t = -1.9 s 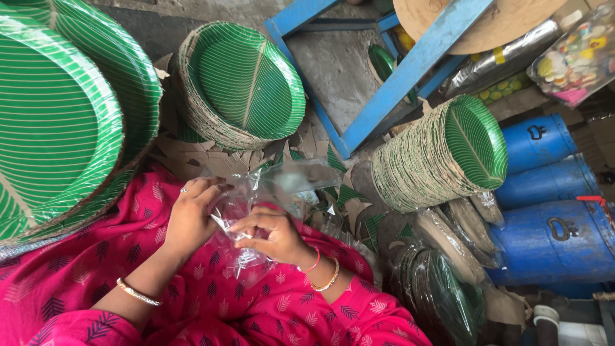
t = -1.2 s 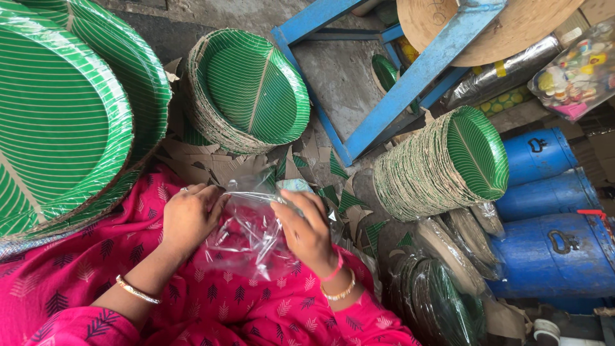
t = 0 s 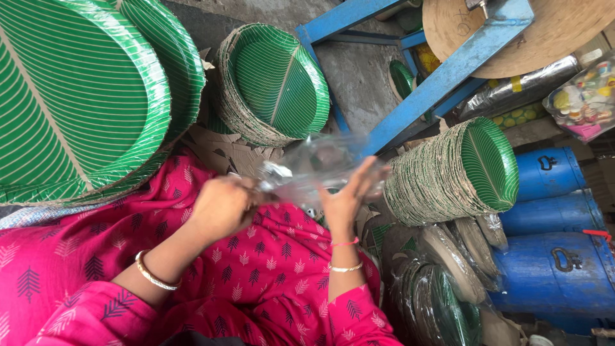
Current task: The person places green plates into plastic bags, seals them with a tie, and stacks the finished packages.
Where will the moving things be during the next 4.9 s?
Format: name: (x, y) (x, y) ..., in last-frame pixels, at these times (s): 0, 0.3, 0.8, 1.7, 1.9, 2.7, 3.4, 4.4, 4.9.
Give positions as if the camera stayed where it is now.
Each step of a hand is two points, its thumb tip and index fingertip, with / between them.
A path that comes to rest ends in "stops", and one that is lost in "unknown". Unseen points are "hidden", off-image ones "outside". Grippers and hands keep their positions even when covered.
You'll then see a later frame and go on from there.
clear plastic bag: (317, 171) (263, 180) (290, 203) (224, 225) (224, 225) (222, 184) (224, 172) (190, 139) (224, 136)
green leaf-pattern paper plate: (69, 96) (69, 96) (148, 166) (111, 160) (181, 124) outside hidden hidden hidden
left hand: (253, 209)/(268, 193) (200, 148)/(194, 111) (154, 126)/(137, 102) (170, 132)/(162, 123) (184, 141)/(179, 135) (260, 209)/(259, 199) (259, 171)/(254, 172) (123, 99)/(66, 59) (110, 103)/(51, 70)
right hand: (311, 184)/(371, 159) (265, 233)/(276, 178) (251, 241)/(257, 202) (240, 166)/(227, 153) (277, 132)/(267, 104) (97, 190)/(70, 172) (242, 223)/(237, 209) (268, 175)/(286, 145) (290, 165)/(308, 148)

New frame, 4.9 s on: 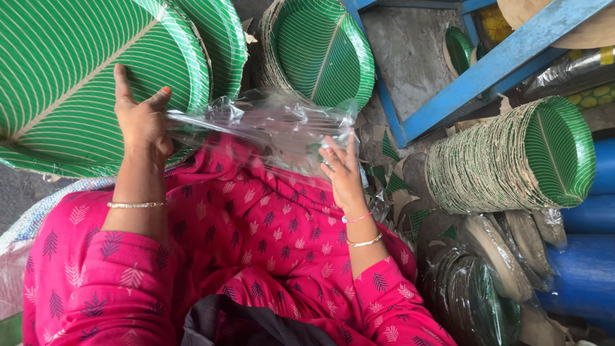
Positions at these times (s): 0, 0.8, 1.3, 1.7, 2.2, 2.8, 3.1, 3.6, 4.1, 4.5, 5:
clear plastic bag: (269, 133) (254, 151) (247, 136) (234, 134) (224, 144) (165, 152) (81, 154) (166, 129) (222, 57) (396, 48) (391, 98)
green leaf-pattern paper plate: hidden hidden hidden hidden hidden (303, 4) (121, 54) (80, 69) stops
left hand: (167, 93)/(118, 64) (170, 85)/(131, 70) (182, 82)/(137, 64) (182, 85)/(136, 71) (180, 86)/(138, 73) (191, 83)/(171, 67) (270, 150)/(262, 137) (176, 67)/(175, 64) (278, 152)/(273, 120) (243, 133)/(245, 113) (263, 152)/(290, 120)
right hand: (332, 153)/(351, 134) (333, 191)/(308, 169) (294, 85)/(286, 78) (273, 75)/(266, 69) outside (326, 25)/(333, 7) (220, 36)/outside (213, 77)/(222, 33) (325, 116)/(323, 89) (434, 133)/(452, 109) (314, 215)/(310, 197)

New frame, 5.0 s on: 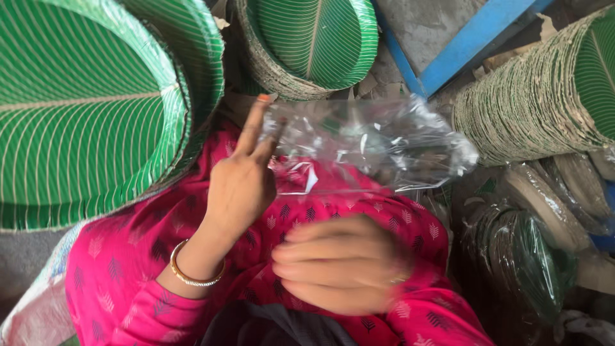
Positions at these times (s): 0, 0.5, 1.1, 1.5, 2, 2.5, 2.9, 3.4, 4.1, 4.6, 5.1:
clear plastic bag: (365, 149) (286, 135) (280, 177) (264, 189) (272, 202) (253, 204) (234, 170) (244, 218) (250, 237) (268, 207) (254, 206)
stack of green leaf-pattern plates: (72, 111) (72, 111) (72, 111) (29, 133) (60, 142) (311, 95) (322, 243) (343, 240) (420, 210) (416, 223) (498, 219)
green paper trimming scrap: hidden hidden hidden hidden hidden outside (229, 296) (226, 320) (292, 226) (281, 300) (229, 261)
left hand: (254, 168)/(274, 125) (260, 207)/(292, 143) (266, 189)/(275, 153) (281, 212)/(288, 195) (272, 214)/(279, 200) (272, 200)/(284, 184) (240, 174)/(242, 152) (263, 205)/(263, 207) (274, 255)/(283, 243) (298, 299)/(301, 283) (243, 203)/(256, 187)
right hand: (319, 244)/(308, 229) (293, 140)/(290, 126) (335, 319)/(310, 327) (141, 69)/(146, 32) (157, 97)/(159, 59) (364, 78)/(364, 62) (320, 171)/(309, 156) (364, 163)/(347, 131) (481, 141)/(478, 101) (490, 145)/(482, 101) (454, 130)/(445, 115)

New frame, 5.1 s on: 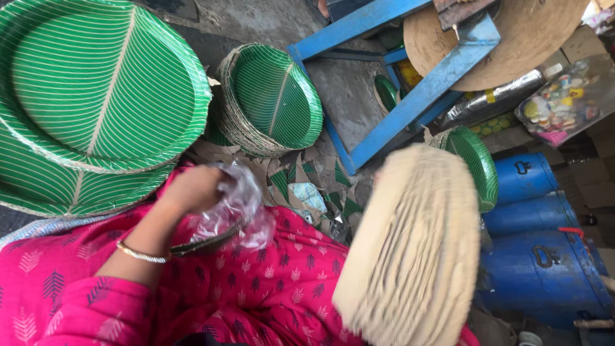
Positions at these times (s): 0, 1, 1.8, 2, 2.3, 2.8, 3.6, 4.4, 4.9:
clear plastic bag: (233, 207) (222, 195) (330, 183) (341, 194) (330, 196) (291, 165) (295, 161) (289, 161) (290, 162)
stack of green leaf-pattern plates: (413, 245) (272, 265) (313, 264) (320, 267) (317, 267) (286, 261) (279, 254) stops
green paper trimming scrap: (207, 242) (182, 230) (182, 230) (182, 230) (182, 230) (182, 230) hidden hidden hidden
left hand: (224, 202)/(237, 192) (216, 201)/(253, 177) (260, 210)/(275, 198) (259, 209)/(267, 192) (256, 199)/(260, 188) (255, 190)/(263, 176) (234, 167)/(254, 174) (232, 185)/(245, 163) (234, 188)/(247, 165)
right hand: (386, 185)/(380, 175) (273, 212)/(261, 183) (378, 243)/(397, 203) (391, 260)/(415, 222) (386, 262)/(403, 226) (356, 232)/(363, 198) (345, 231)/(344, 206) (348, 204)/(349, 194) (340, 206)/(338, 198)

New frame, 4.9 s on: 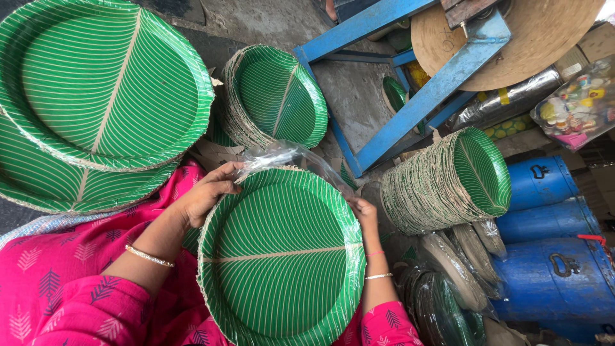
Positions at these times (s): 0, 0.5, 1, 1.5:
clear plastic bag: (293, 163) (295, 197) (300, 223) (297, 231)
stack of green leaf-pattern plates: (282, 255) (278, 259) (271, 259) (268, 259)
left hand: (237, 191)/(250, 167) (238, 190)/(241, 178) (229, 191)/(228, 183) (220, 189)/(229, 174)
right hand: (345, 205)/(344, 197) (361, 253)/(360, 245) (351, 303)/(351, 303) (315, 334)/(317, 330)

